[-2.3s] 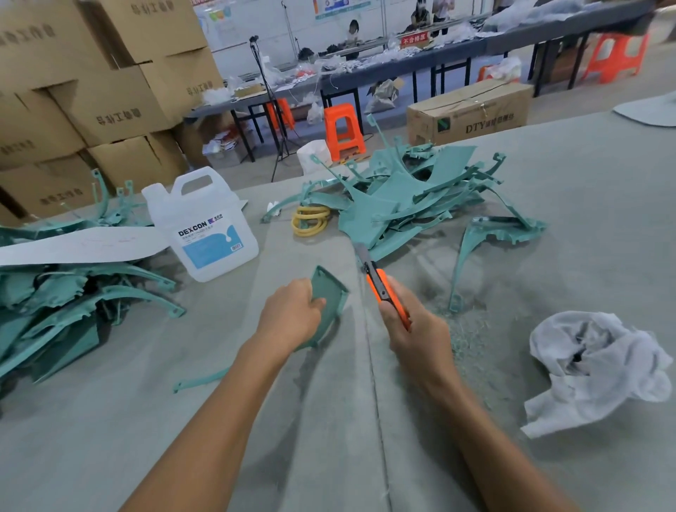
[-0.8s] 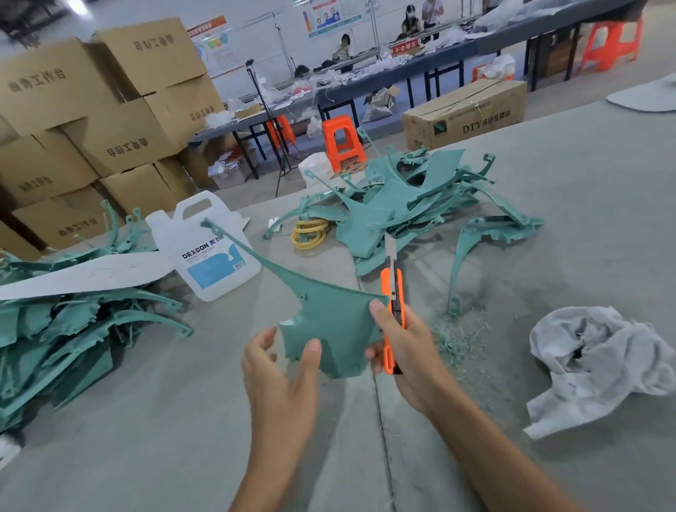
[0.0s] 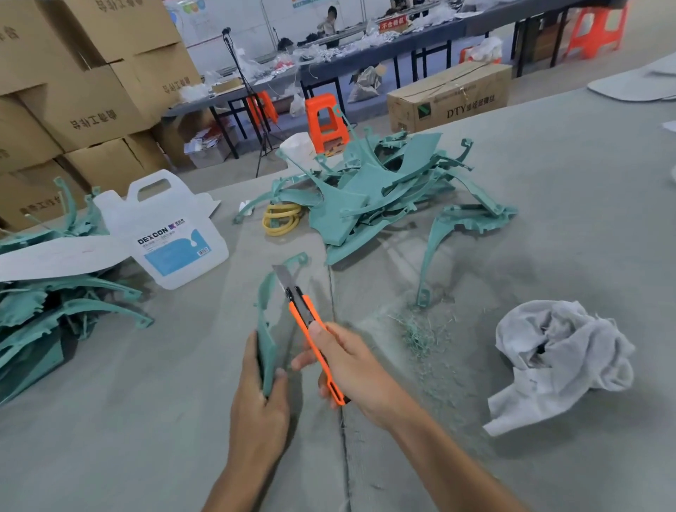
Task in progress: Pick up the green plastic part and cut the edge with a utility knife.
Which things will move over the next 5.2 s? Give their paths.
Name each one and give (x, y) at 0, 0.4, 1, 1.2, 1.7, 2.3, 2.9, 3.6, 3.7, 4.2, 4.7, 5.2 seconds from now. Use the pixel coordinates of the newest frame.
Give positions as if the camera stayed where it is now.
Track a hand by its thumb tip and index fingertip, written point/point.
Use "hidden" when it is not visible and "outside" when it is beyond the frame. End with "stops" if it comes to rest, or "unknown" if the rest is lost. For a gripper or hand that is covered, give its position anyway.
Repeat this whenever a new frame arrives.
orange utility knife: (312, 329) (314, 318) (297, 289) (342, 281) (222, 378) (234, 358) (316, 276) (328, 288) (319, 291) (267, 389) (308, 327) (324, 319)
green plastic part with curved arm: (266, 343) (246, 342) (262, 342) (240, 372) (216, 393) (227, 396) (231, 391) (198, 399) (184, 409) (203, 417) (195, 420) (197, 428)
left hand: (281, 369)/(257, 327) (254, 363)/(240, 326) (250, 380)/(242, 329) (232, 408)/(218, 356) (210, 429)/(203, 379) (214, 432)/(207, 381) (218, 433)/(209, 381) (170, 449)/(171, 417) (172, 452)/(140, 409) (204, 435)/(137, 389) (197, 438)/(133, 393) (197, 445)/(135, 403)
right hand: (311, 323)/(304, 347) (315, 321)/(308, 316) (301, 296)/(316, 295) (337, 279)/(357, 280) (223, 396)/(249, 388) (240, 364)/(254, 362) (316, 278)/(338, 283) (330, 293)/(337, 307) (324, 299)/(333, 313) (272, 395)/(289, 382) (309, 334)/(329, 329) (328, 329)/(340, 327)

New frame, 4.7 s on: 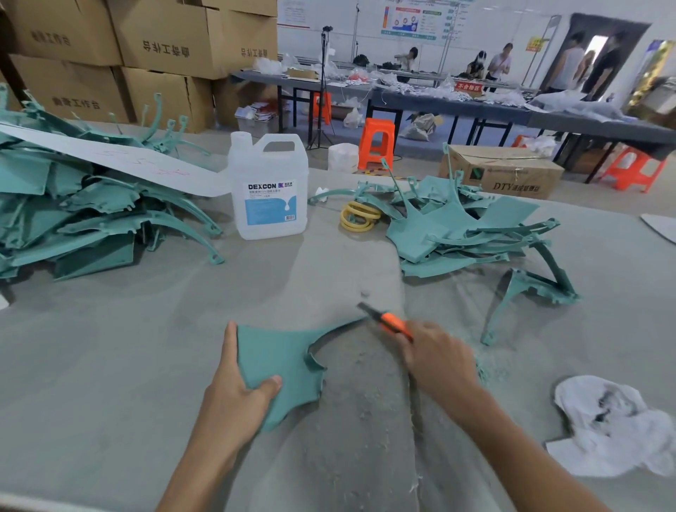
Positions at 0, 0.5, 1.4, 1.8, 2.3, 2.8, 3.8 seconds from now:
orange utility knife: (391, 322) (408, 321) (401, 304) (429, 303) (362, 363) (358, 365) (375, 335)
green plastic part with curved arm: (280, 364) (279, 372) (299, 369) (298, 375) (300, 374) (302, 376) (307, 330)
left hand: (282, 380)/(230, 318) (280, 387)/(227, 328) (296, 382)/(243, 324) (291, 392)/(251, 338) (293, 394)/(261, 342) (294, 392)/(252, 336) (305, 343)/(305, 301)
right hand: (394, 329)/(405, 331) (413, 331)/(417, 333) (409, 317)/(417, 315) (432, 317)/(432, 322) (373, 368)/(375, 358) (366, 370)/(375, 361) (385, 339)/(386, 336)

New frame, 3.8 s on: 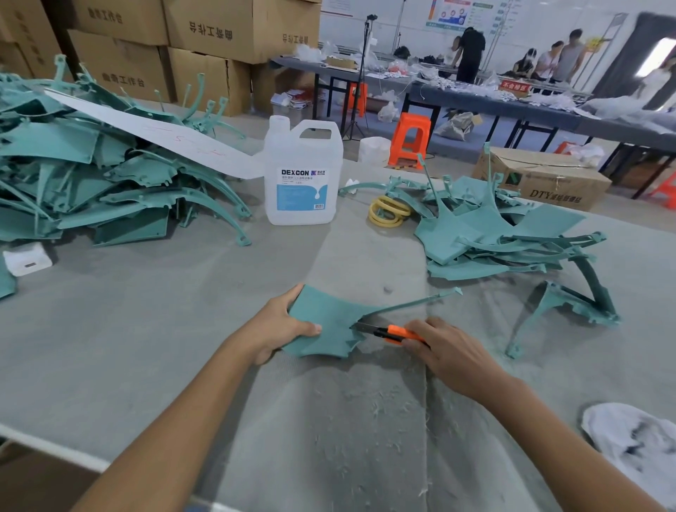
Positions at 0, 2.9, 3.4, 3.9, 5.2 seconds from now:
orange utility knife: (395, 334) hidden hidden (486, 397) (527, 390)
green plastic part with curved arm: (325, 320) outside hidden hidden hidden
green plastic part with curved arm: (465, 271) (465, 271) (465, 271) (482, 262) (364, 311)

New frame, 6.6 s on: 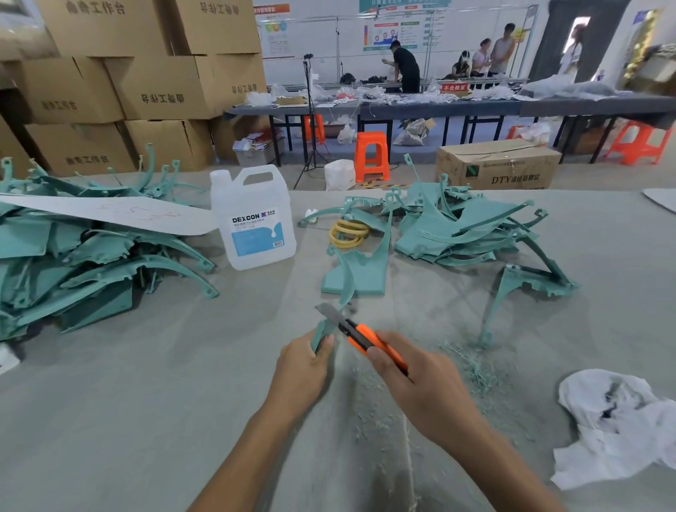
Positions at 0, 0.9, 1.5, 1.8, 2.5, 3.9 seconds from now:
orange utility knife: (362, 338) (373, 323) (337, 275) (323, 267) (371, 312) (427, 295)
green plastic part with curved arm: (322, 333) (321, 333) (295, 339) (288, 342) (344, 360) (354, 363)
left hand: (329, 334)/(326, 359) (323, 340)/(314, 367) (295, 337)/(304, 332) (288, 338)/(297, 330) (342, 351)/(352, 346) (346, 357)/(354, 351)
right hand: (372, 349)/(373, 345) (381, 331)/(375, 319) (339, 276)/(341, 280) (328, 264)/(333, 268) (380, 318)/(377, 309) (431, 293)/(434, 299)

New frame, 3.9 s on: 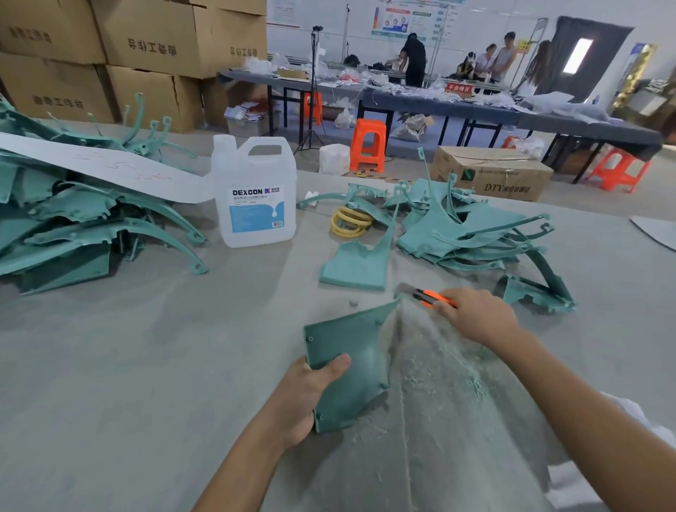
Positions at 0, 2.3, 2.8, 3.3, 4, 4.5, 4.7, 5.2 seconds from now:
orange utility knife: (430, 298) hidden hidden hidden (436, 340) (419, 355) (410, 356) (417, 351)
green plastic part with curved arm: (351, 361) hidden hidden hidden (225, 360) (260, 316) stops

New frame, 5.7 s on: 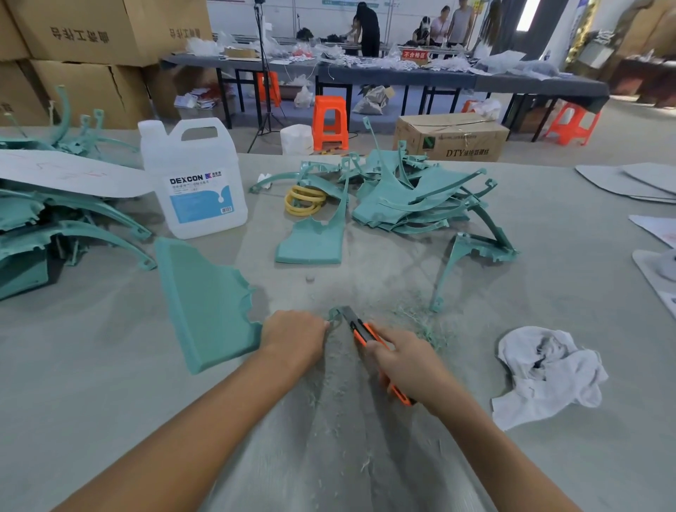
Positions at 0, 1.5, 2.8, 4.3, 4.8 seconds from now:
orange utility knife: (370, 340) (384, 309) (370, 321) (357, 314) (343, 318)
green plastic part with curved arm: (208, 306) (192, 324) (340, 333) (336, 330) (325, 324)
left hand: (319, 320)/(312, 325) (329, 324)/(311, 326) (350, 366)/(332, 333) (340, 351)/(338, 329) (335, 352)/(340, 325)
right hand: (372, 338)/(359, 326) (363, 311)/(378, 326) (375, 337)/(367, 312) (359, 326)/(354, 310) (346, 330)/(349, 317)

